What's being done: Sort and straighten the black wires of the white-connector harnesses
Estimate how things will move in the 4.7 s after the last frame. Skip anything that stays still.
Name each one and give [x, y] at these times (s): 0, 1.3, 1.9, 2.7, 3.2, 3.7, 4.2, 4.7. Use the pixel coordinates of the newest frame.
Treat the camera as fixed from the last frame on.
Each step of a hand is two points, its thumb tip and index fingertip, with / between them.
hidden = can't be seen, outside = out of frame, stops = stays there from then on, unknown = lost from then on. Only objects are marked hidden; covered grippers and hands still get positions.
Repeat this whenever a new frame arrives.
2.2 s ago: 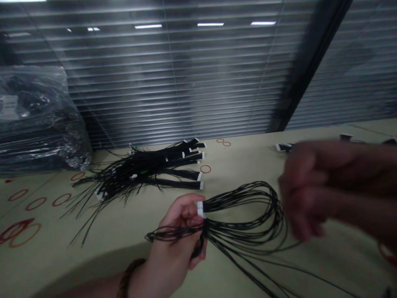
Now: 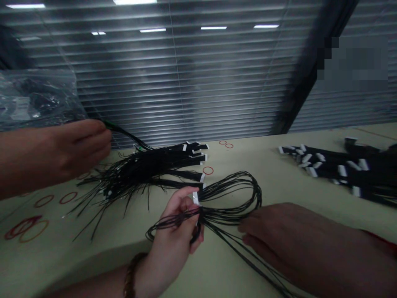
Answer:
black wire harness with white connector: [206, 213] [209, 216] [218, 232] [216, 223] [210, 215] [205, 212] [211, 225] [216, 226]
left hand: [202, 208]/[197, 193] [205, 211]/[200, 198] [211, 222]/[214, 213] [211, 211]/[211, 207] [207, 211]/[202, 197] [202, 206]/[195, 194] [205, 216]/[204, 207] [210, 218]/[212, 209]

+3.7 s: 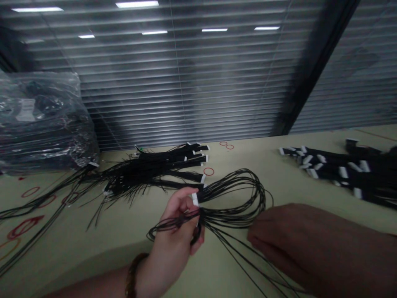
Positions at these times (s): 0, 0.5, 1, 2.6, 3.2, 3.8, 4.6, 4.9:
black wire harness with white connector: [206, 214] [212, 227] [216, 228] [210, 214] [209, 215] [215, 231] [211, 218] [210, 219]
left hand: [203, 208]/[196, 196] [206, 218]/[205, 208] [211, 220]/[213, 211] [206, 210]/[202, 198] [206, 208]/[200, 197] [212, 219]/[210, 213] [208, 213]/[203, 206] [208, 211]/[203, 203]

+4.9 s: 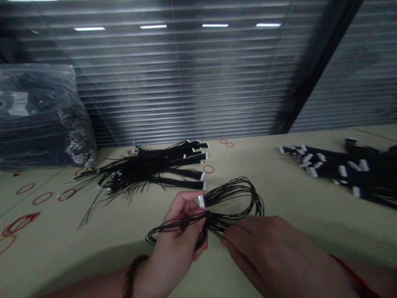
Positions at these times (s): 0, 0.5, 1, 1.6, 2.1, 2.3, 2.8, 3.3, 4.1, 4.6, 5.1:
black wire harness with white connector: [210, 217] [210, 214] [212, 221] [217, 231] [222, 235] [221, 235] [204, 205] [204, 207] [205, 207] [205, 207] [210, 215]
left hand: [208, 209]/[204, 201] [207, 209]/[202, 200] [209, 210]/[206, 204] [210, 220]/[212, 212] [215, 224]/[215, 215] [216, 224]/[215, 216] [200, 200]/[195, 193] [201, 201]/[197, 193] [201, 202]/[196, 194] [201, 201]/[196, 194] [207, 207]/[201, 200]
right hand: [245, 243]/[233, 255] [269, 205]/[265, 227] unknown

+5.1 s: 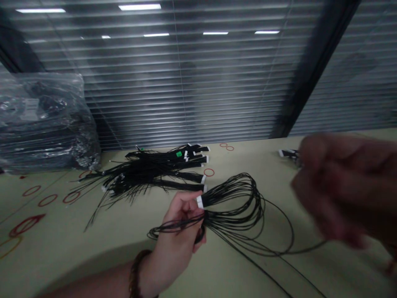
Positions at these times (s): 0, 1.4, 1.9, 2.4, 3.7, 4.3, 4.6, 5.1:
black wire harness with white connector: [209, 217] [213, 232] [218, 238] [202, 207] [212, 224] [218, 237] [219, 237] [221, 240]
left hand: [206, 208]/[201, 202] [214, 225]/[207, 214] [213, 225]/[212, 218] [198, 201]/[194, 195] [204, 212]/[206, 208] [210, 228]/[211, 214] [213, 231]/[214, 218] [214, 228]/[215, 219]

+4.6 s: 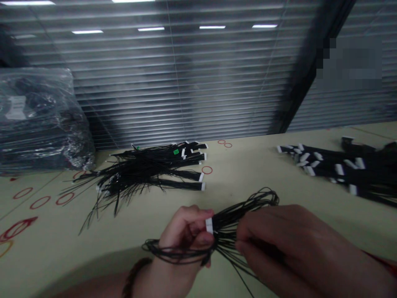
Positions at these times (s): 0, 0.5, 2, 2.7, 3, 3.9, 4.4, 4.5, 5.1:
black wire harness with white connector: [218, 238] [219, 241] [209, 224] [215, 239] [218, 241] [212, 237] [215, 242] [217, 244] [217, 237]
left hand: [210, 232]/[212, 219] [212, 228]/[213, 219] [202, 212]/[203, 207] [205, 229]/[206, 215] [209, 231]/[211, 220] [202, 226]/[202, 215] [205, 233]/[207, 220] [208, 236]/[209, 222] [208, 225]/[210, 216]
right hand: [246, 240]/[251, 260] [243, 234]/[243, 253] unknown

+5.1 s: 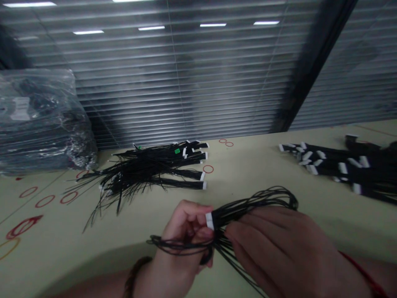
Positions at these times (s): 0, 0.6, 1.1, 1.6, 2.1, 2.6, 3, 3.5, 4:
black wire harness with white connector: [218, 235] [217, 240] [221, 249] [213, 225] [195, 197] [203, 213] [216, 236] [221, 241] [223, 243]
left hand: [210, 224]/[211, 215] [206, 233]/[205, 220] [215, 245]/[214, 229] [210, 215]/[205, 210] [192, 196]/[185, 189] [197, 205]/[195, 198] [210, 235]/[210, 219] [216, 237]/[214, 223] [214, 241]/[215, 229]
right hand: [243, 242]/[231, 247] [257, 256]/[235, 257] [249, 256]/[234, 263] [254, 235]/[235, 239] [245, 211]/[241, 221] unknown

